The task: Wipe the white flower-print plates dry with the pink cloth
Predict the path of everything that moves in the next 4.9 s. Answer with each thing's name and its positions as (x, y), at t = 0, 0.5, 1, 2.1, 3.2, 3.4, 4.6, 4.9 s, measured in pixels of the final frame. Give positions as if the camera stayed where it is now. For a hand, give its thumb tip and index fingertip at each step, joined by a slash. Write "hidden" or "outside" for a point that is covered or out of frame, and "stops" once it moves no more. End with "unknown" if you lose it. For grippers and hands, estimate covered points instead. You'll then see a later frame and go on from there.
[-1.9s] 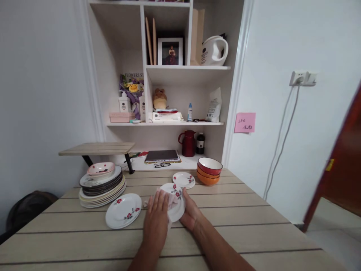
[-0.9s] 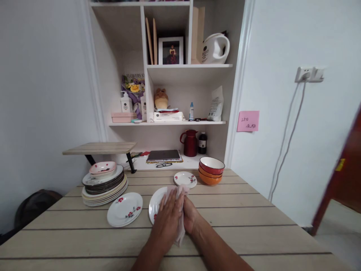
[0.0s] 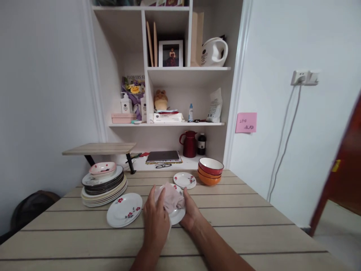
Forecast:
pink cloth: (170, 199) (167, 203) (166, 201) (152, 206) (151, 215) (144, 219) (144, 218) (141, 221)
white flower-print plate: (170, 204) (167, 205) (172, 200) (166, 207) (173, 203) (170, 209) (175, 208) (168, 219)
left hand: (159, 209)/(165, 188) (172, 206)/(167, 199) (164, 211)/(166, 200) (162, 206)/(163, 188) (174, 215)/(181, 198) (165, 208)/(169, 190) stops
right hand: (182, 186)/(165, 189) (178, 188)/(164, 193) (183, 186)/(172, 187) (175, 190)/(164, 193) (182, 187)/(173, 193) (177, 190)/(167, 194) (181, 189)/(171, 193) (171, 194)/(163, 198)

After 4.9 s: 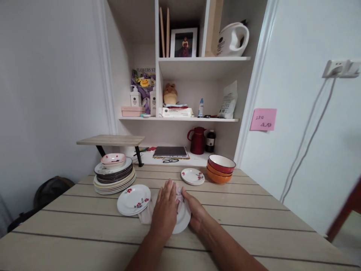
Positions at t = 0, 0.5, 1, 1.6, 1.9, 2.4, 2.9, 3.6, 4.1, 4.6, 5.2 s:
pink cloth: (149, 211) (148, 213) (152, 210) (154, 210) (149, 215) (154, 213) (156, 210) (158, 211) (151, 216) (154, 218) (146, 218)
white flower-print plate: (176, 212) (178, 209) (185, 198) (186, 197) (176, 212) (185, 196) (178, 203) (179, 199) (178, 213) (183, 198) (180, 201)
left hand: (173, 201)/(177, 184) (170, 198)/(173, 182) (175, 203)/(180, 189) (180, 208)/(186, 192) (175, 199)/(176, 183) (180, 206)/(184, 188) (183, 207)/(188, 189) (189, 212)/(193, 192) (175, 199)/(176, 182) (183, 205)/(186, 189) (163, 198)/(166, 182)
right hand: (179, 187)/(171, 191) (182, 187)/(173, 192) (191, 182)/(182, 186) (193, 182)/(184, 184) (180, 186)/(172, 191) (193, 181)/(183, 182) (186, 185)/(176, 188) (188, 184)/(181, 189) (179, 188)/(172, 193) (190, 182)/(182, 185) (186, 185)/(179, 188)

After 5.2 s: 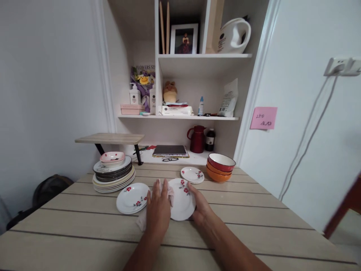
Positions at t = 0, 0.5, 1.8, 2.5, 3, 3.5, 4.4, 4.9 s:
pink cloth: (145, 216) (150, 201) (166, 194) (171, 194) (173, 193) (179, 194) (159, 205) (173, 215)
white flower-print plate: (180, 199) (175, 209) (173, 208) (176, 207) (175, 211) (184, 193) (183, 195) (176, 205)
left hand: (162, 197)/(166, 181) (172, 195)/(173, 178) (165, 191)/(161, 178) (168, 193)/(165, 180) (170, 193)/(169, 178) (179, 198)/(173, 178) (182, 205)/(185, 192) (174, 197)/(175, 183)
right hand: (185, 184)/(178, 187) (180, 185)/(169, 189) (179, 186)/(169, 191) (181, 185)/(171, 189) (179, 185)/(171, 191) (194, 179)/(182, 180) (192, 180)/(182, 182) (183, 183)/(175, 189)

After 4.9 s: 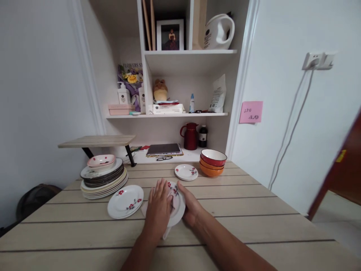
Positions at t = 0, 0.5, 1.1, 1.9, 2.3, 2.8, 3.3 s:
white flower-print plate: (170, 204) (171, 202) (172, 188) (175, 195) (174, 185) (175, 187) (176, 192)
left hand: (168, 196)/(168, 182) (162, 190)/(158, 180) (164, 190)/(161, 187) (167, 192)/(163, 191) (174, 192)/(172, 193) (165, 198)/(168, 192) (170, 194)/(168, 192)
right hand: (176, 182)/(168, 189) (169, 191)/(167, 187) (175, 185)/(174, 179) (176, 186)/(178, 187) (182, 179)/(183, 173) (178, 186)/(179, 169) (179, 182)/(180, 183)

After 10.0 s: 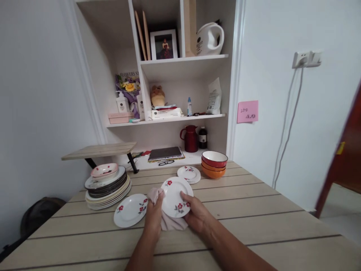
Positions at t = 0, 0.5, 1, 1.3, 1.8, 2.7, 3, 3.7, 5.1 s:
pink cloth: (167, 216) (165, 200) (174, 202) (175, 203) (180, 203) (179, 203) (180, 203) (169, 208) (173, 215)
white flower-print plate: (177, 197) (183, 194) (183, 193) (182, 193) (177, 200) (177, 193) (173, 195) (179, 193) (178, 197)
left hand: (162, 192)/(161, 193) (167, 195)/(153, 184) (166, 195)/(163, 185) (168, 199)/(174, 189) (178, 203)/(184, 189) (175, 204)/(176, 189) (179, 204)/(183, 186) (163, 196)/(157, 187) (165, 197)/(159, 185)
right hand: (178, 193)/(174, 192) (185, 190)/(183, 189) (187, 186)/(182, 187) (187, 183)/(180, 186) (182, 186)/(173, 192) (186, 184)/(172, 188) (183, 187)/(171, 191) (186, 185)/(178, 187) (183, 185)/(178, 186)

